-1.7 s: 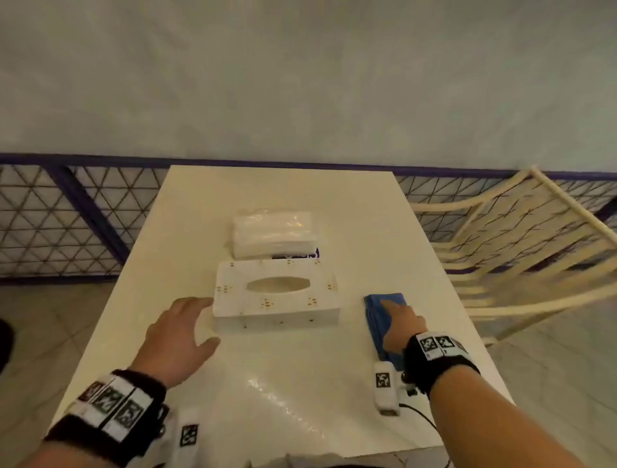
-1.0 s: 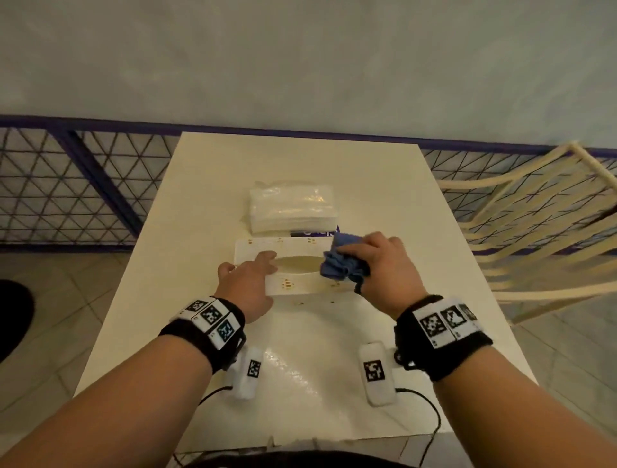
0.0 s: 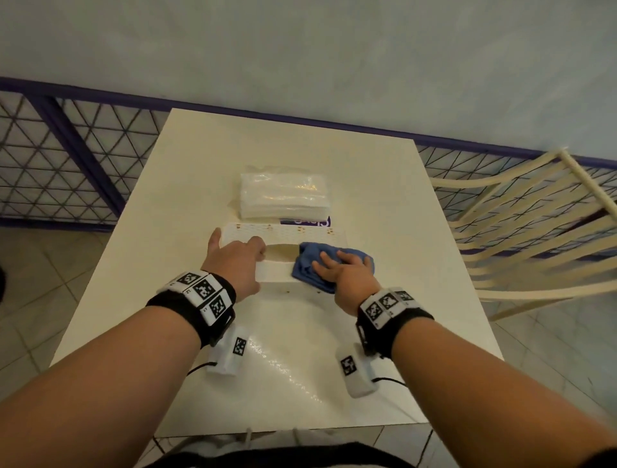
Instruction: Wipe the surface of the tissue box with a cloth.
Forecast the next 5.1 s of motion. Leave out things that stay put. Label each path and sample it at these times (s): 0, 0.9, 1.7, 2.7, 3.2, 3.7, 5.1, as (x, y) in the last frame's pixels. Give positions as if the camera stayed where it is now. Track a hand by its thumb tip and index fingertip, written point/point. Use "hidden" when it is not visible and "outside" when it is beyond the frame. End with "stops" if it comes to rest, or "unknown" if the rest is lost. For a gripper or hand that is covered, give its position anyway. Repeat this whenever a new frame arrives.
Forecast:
white tissue box: (282, 256) (269, 257) (262, 255) (294, 279) (288, 283) (287, 282) (266, 293)
blue cloth: (326, 266) (338, 249) (301, 246) (373, 274) (317, 245) (312, 252) (295, 275)
left hand: (258, 282)/(264, 252) (308, 283)/(296, 264) (308, 289)/(286, 266) (269, 305)/(295, 283) (281, 325)/(272, 262) (282, 325)/(274, 262) (280, 311)/(274, 257)
right hand: (341, 292)/(312, 262) (342, 271)/(336, 236) (303, 265)/(310, 228) (375, 268)/(365, 261) (304, 262)/(310, 234) (296, 271)/(308, 242) (290, 289)/(286, 257)

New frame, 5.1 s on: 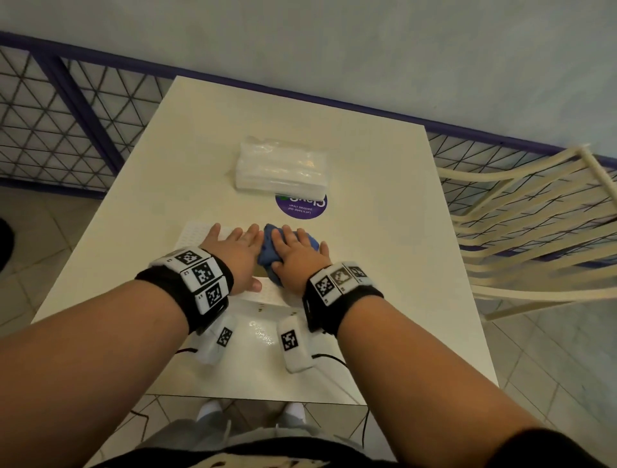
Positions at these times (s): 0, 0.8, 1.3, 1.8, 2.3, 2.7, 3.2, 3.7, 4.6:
white tissue box: (249, 264) (254, 269) (251, 263) (271, 267) (289, 256) (293, 196) (294, 201) (285, 236) (262, 222)
blue cloth: (281, 251) (310, 266) (307, 265) (358, 272) (345, 204) (299, 240) (299, 244) (347, 204) (314, 235)
left hand: (262, 284)/(261, 230) (260, 284)/(260, 231) (263, 276)/(255, 228) (265, 266)/(259, 263) (281, 239)/(281, 250) (276, 196)/(273, 213) (277, 206)/(278, 221) (274, 231)/(271, 241) (274, 262)/(287, 202)
right hand: (275, 263)/(274, 232) (297, 284)/(303, 254) (313, 282)/(300, 266) (371, 266)/(366, 253) (322, 215)/(344, 184) (273, 275)/(293, 226) (275, 272)/(296, 228) (340, 179)/(350, 170) (352, 194)/(326, 200)

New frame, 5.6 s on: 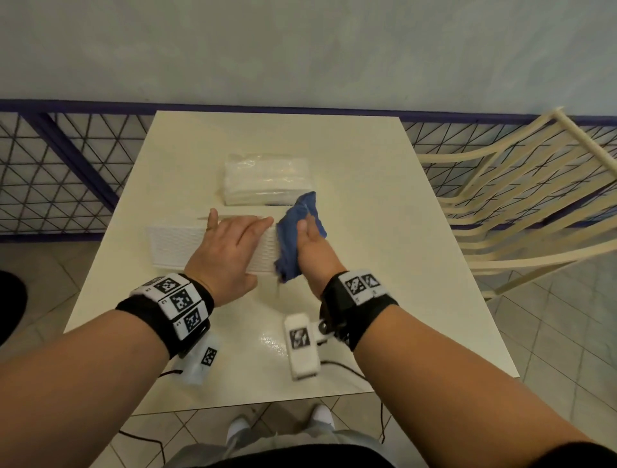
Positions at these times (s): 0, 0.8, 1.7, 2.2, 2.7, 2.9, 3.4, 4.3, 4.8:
white tissue box: (220, 246) (234, 228) (228, 208) (242, 229) (254, 240) (256, 241) (256, 261) (218, 236) (223, 242)
blue cloth: (295, 234) (298, 223) (254, 250) (277, 238) (300, 245) (298, 250) (321, 239) (268, 245) (275, 234)
left hand: (251, 280)/(267, 221) (235, 268)/(241, 218) (238, 261)/(220, 216) (239, 296)/(237, 239) (254, 309)/(256, 252) (254, 304)/(254, 249) (216, 310)/(221, 265) (251, 265)/(236, 213) (236, 276)/(230, 215)
right hand: (293, 219)/(298, 211) (296, 176)/(285, 195) (251, 216)/(252, 212) (268, 209)/(283, 197) (292, 215)/(299, 208) (293, 219)/(311, 207) (316, 219)/(321, 225) (287, 203)/(284, 189) (278, 192)/(281, 178)

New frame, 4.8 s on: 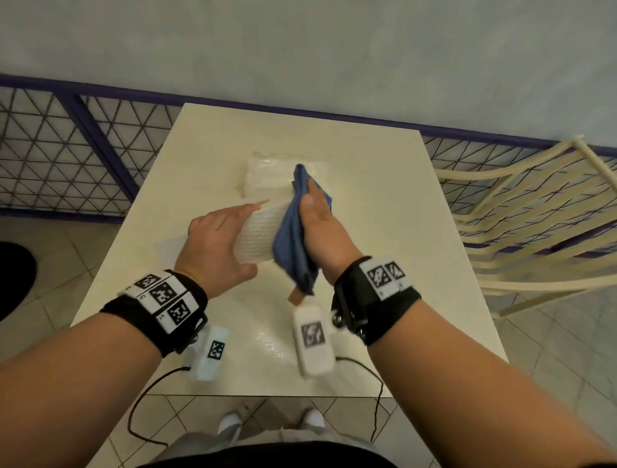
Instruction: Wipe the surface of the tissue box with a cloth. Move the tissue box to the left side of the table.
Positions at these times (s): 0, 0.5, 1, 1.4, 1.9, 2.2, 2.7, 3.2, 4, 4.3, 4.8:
white tissue box: (246, 234) (254, 232) (264, 233) (274, 228) (266, 235) (261, 257) (264, 256) (276, 248) (290, 252) stops
blue cloth: (297, 232) (306, 229) (321, 229) (347, 227) (332, 229) (352, 269) (376, 302) (382, 288) (366, 293) stops
left hand: (256, 268)/(256, 209) (256, 267)/(256, 203) (277, 271)/(270, 208) (275, 268)/(270, 210) (270, 270)/(260, 211) (272, 290)/(274, 235) (283, 307)/(298, 266) (275, 296)/(307, 266) (282, 316)/(291, 309) (283, 305)/(294, 295) (283, 304)/(294, 295)
right hand: (305, 191)/(307, 178) (311, 189)/(309, 171) (323, 190)/(324, 175) (340, 189)/(337, 176) (324, 195)/(321, 178) (352, 246)/(353, 236) (388, 300)/(378, 272) (371, 299)/(372, 261) (307, 292)/(285, 219) (308, 287)/(283, 215) (309, 285)/(280, 216)

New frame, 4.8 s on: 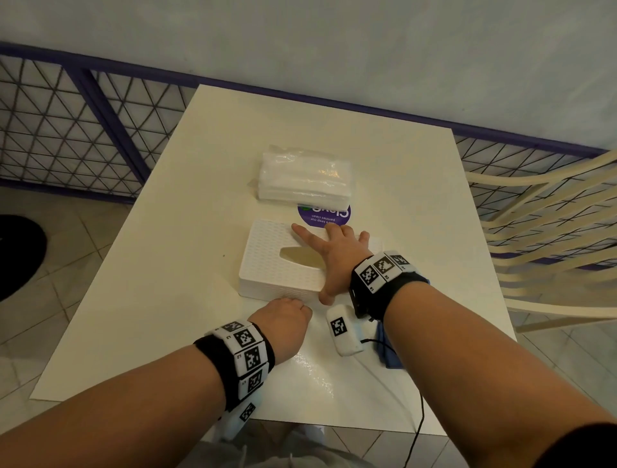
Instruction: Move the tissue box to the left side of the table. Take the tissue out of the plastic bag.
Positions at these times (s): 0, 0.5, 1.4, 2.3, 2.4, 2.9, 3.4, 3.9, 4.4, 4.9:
white tissue box: (304, 263) (298, 255) hidden hidden hidden (209, 188) stops
clear plastic bag of tissues: (305, 178) (305, 178) (305, 178) (305, 178) (305, 178) (272, 204) (229, 239) (170, 286) (147, 304) (136, 312)

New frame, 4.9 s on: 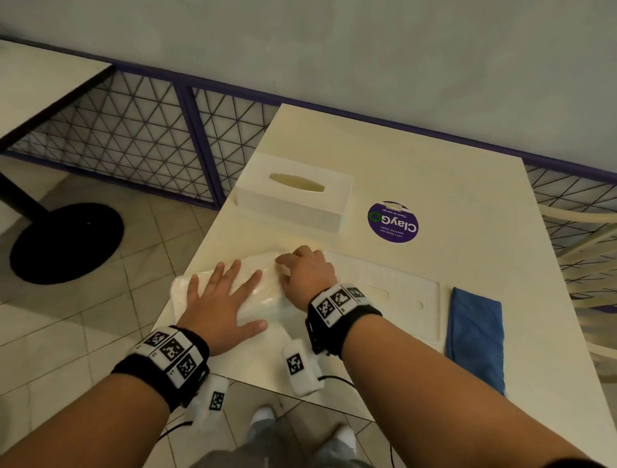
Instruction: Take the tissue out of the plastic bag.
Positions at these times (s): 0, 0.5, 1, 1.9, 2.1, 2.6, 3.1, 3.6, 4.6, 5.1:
clear plastic bag of tissues: (236, 290) (234, 289) (234, 292) (228, 292) (227, 293) (224, 296) (220, 296) (215, 302) (227, 293) (235, 286)
stack of white tissues: hidden hidden hidden hidden hidden hidden hidden (253, 283) (325, 253) (404, 228)
left hand: (267, 321)/(259, 267) (266, 324)/(259, 269) (260, 330)/(238, 273) (253, 293)/(246, 261) (254, 299)/(247, 268) (255, 300)/(249, 271) (252, 301)/(245, 273) (251, 306)/(244, 276) (261, 309)/(251, 262) (300, 243)/(337, 265)
right hand: (282, 272)/(278, 260) (315, 268)/(311, 259) (296, 263)/(289, 261) (293, 276)/(289, 255) (269, 279)/(282, 260) (274, 282)/(289, 284) (263, 278)/(283, 274) (259, 283)/(282, 280) (351, 244)/(354, 236) (436, 225)/(430, 220)

